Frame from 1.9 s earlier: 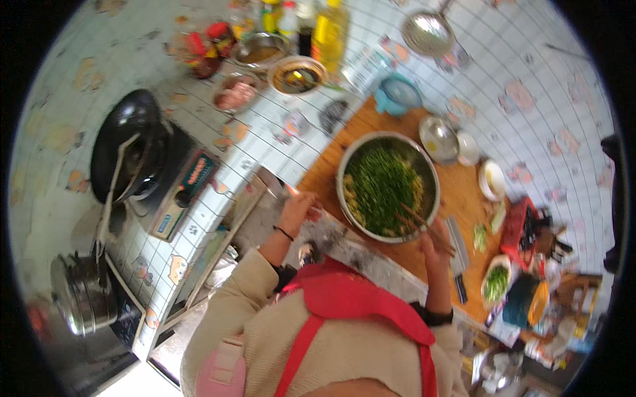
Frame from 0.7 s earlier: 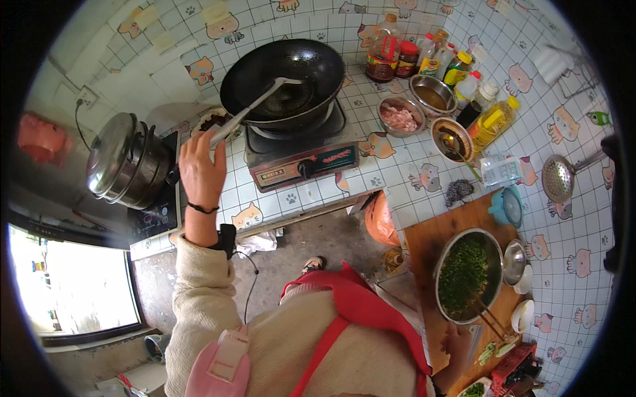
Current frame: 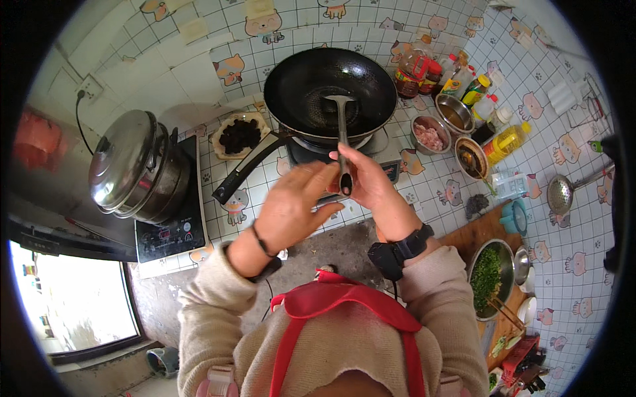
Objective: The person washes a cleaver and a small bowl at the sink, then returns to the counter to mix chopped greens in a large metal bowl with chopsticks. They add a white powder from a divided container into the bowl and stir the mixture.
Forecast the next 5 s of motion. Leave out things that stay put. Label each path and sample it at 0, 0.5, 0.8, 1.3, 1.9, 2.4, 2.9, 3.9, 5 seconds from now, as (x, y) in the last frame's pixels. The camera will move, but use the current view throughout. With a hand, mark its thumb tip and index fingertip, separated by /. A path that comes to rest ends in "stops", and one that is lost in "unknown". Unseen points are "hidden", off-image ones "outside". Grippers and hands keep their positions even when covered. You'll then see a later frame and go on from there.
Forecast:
black wok: (330, 93) (330, 92) (328, 91) (397, 92) (515, 169) (483, 157) (339, 85) (316, 91) (358, 100)
metal spatula: (343, 137) (349, 140) (371, 148) (436, 190) (534, 284) (513, 250) (453, 198) (360, 130) (358, 138)
left hand: (327, 198)/(328, 164) (266, 166)/(258, 162) (269, 186)/(263, 180) (321, 205)/(317, 190) (434, 239)/(436, 227) (400, 234)/(400, 219) (273, 183)/(270, 173) (227, 137)/(227, 121) (458, 261)/(460, 246)
right hand: (347, 144)/(333, 158) (352, 176)/(344, 171) (374, 196)/(367, 188) (440, 259)/(431, 242) (505, 330)/(505, 314) (488, 313)/(486, 293) (444, 273)/(438, 253) (346, 141)/(341, 165) (505, 312)/(506, 306)

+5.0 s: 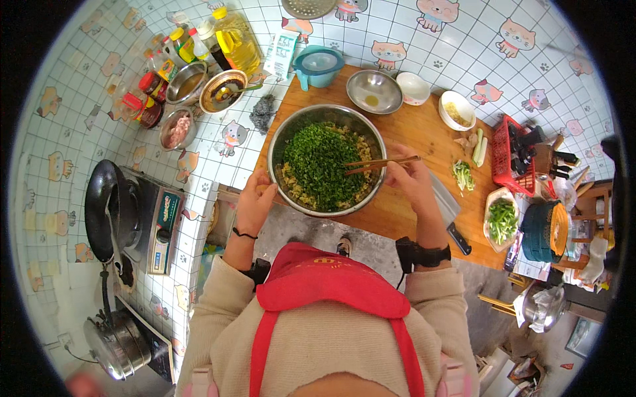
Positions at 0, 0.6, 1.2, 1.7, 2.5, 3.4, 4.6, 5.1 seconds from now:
pair of wooden chopsticks: (382, 164) (372, 177) (376, 188) (397, 189) stops
small steel bowl: (375, 92) (375, 92) (372, 96) (338, 70) (311, 147) (313, 131) (323, 108) (318, 119)
left hand: (273, 187)/(265, 172) (322, 89)/(321, 86) (351, 90)/(354, 88) (302, 74)/(306, 70) (251, 139)/(266, 129) (266, 129)/(267, 93) (278, 148)/(274, 72) (274, 165)/(266, 84)
right hand: (391, 164)/(391, 153) (365, 171)/(365, 170) (371, 187)/(373, 182) (373, 214)/(379, 207) (337, 163)/(324, 161) (343, 155)/(359, 132) (369, 156)/(389, 119) (358, 155)/(381, 120)

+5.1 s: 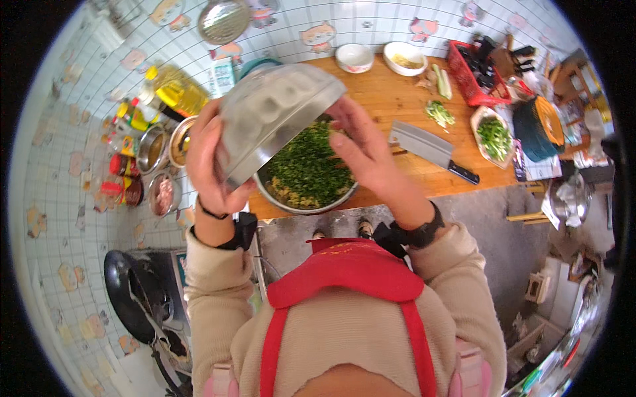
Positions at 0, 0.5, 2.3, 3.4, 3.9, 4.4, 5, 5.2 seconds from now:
small steel bowl: (275, 121) (272, 131) (274, 134) (274, 132) (288, 132) (290, 131) (260, 129) (238, 126)
left hand: (257, 181)/(216, 113) (260, 184)/(222, 123) (240, 142)/(232, 119) (239, 152)/(225, 129) (253, 150)/(240, 128) (249, 150)/(231, 127) (217, 138)/(211, 124) (203, 141)/(211, 133)
right hand: (330, 137)/(335, 97) (320, 145)/(328, 103) (280, 169)/(269, 138) (301, 179)/(292, 161) (311, 166)/(292, 144) (313, 167)/(294, 149) (297, 185)/(290, 164) (292, 185)/(285, 162)

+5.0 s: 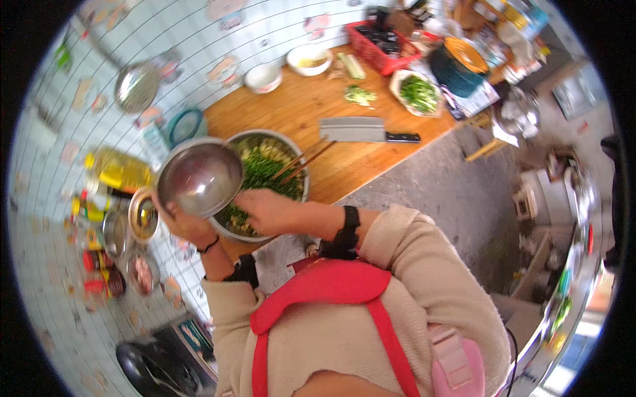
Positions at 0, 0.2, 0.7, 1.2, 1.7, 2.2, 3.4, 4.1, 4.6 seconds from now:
small steel bowl: (200, 179) (180, 184) (318, 197) (510, 268) (536, 280) (540, 328) (543, 354) (546, 354) (538, 354)
left hand: (165, 202)/(156, 191) (155, 210)/(160, 199) (297, 206)/(304, 192) (515, 255)/(514, 257) (542, 268)/(539, 272) (547, 318)/(544, 321) (549, 348)/(546, 349) (551, 349)/(547, 351) (543, 350)/(540, 350)
right hand: (252, 216)/(239, 199) (247, 218)/(232, 199) (442, 223)/(438, 210) (522, 328)/(523, 320) (533, 339)/(534, 332) (527, 368)/(527, 363) (552, 355)/(556, 353) (551, 353)/(554, 353) (540, 385)/(540, 388)

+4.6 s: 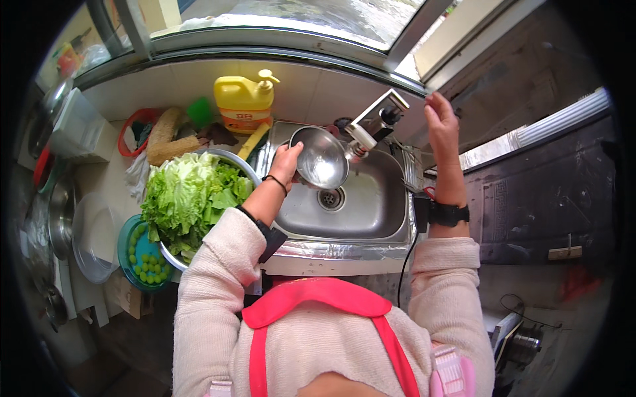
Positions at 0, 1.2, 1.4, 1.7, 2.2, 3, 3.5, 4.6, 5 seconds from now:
small steel bowl: (319, 158) (300, 226) (302, 222) (310, 215) (324, 190) (340, 194) (335, 195) (330, 189) (326, 191)
yellow and green sponge: (254, 141) (260, 142) (275, 160) (362, 187) (383, 159) (337, 205) (335, 210) (344, 191) (331, 189)
left hand: (299, 143)/(299, 147) (286, 218)/(279, 215) (286, 216)/(283, 213) (291, 209)/(290, 208) (305, 187)/(303, 187) (321, 183)/(312, 180) (320, 183)/(313, 180) (311, 177)/(305, 177) (307, 179)/(303, 180)
right hand: (424, 107)/(428, 94) (255, 154)/(250, 146) (271, 163)/(268, 160) (364, 178)/(365, 170) (387, 147)/(387, 142) (350, 206)/(344, 195) (345, 206)/(341, 204) (340, 183)/(336, 181) (338, 189)/(335, 189)

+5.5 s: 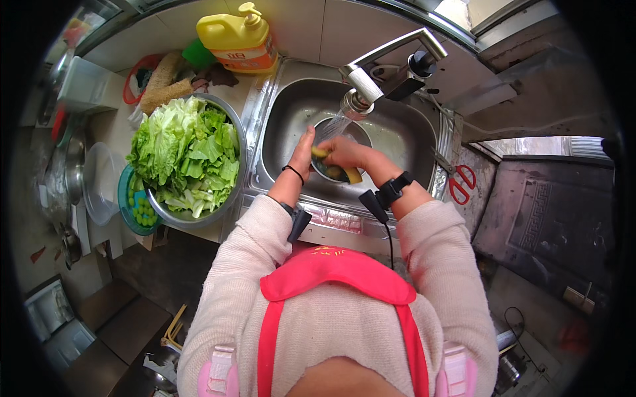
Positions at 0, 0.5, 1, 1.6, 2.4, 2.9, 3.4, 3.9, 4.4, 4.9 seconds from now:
small steel bowl: (341, 149) (349, 160) (334, 137) (331, 138) (352, 128) (337, 140) (338, 137) (338, 138) (343, 144) (322, 135)
yellow and green sponge: (336, 165) (363, 128) (324, 158) (382, 140) (348, 174) (357, 157) (366, 139) (373, 144) (366, 148) (331, 118)
left hand: (311, 127)/(321, 133) (326, 161)/(330, 138) (311, 133)/(306, 126) (310, 142)/(305, 133) (336, 139)/(328, 126) (316, 124)/(315, 118) (314, 145)/(310, 131) (345, 166)/(352, 147) (344, 164)/(344, 153) (314, 122)/(331, 123)
right hand: (325, 163)/(316, 156) (340, 144)/(341, 142) (329, 164)/(326, 163) (381, 131)/(383, 124) (351, 140)/(349, 135) (356, 120)/(359, 117) (355, 136)/(360, 130) (362, 127)/(368, 126) (350, 113)/(344, 114) (333, 131)/(332, 119)

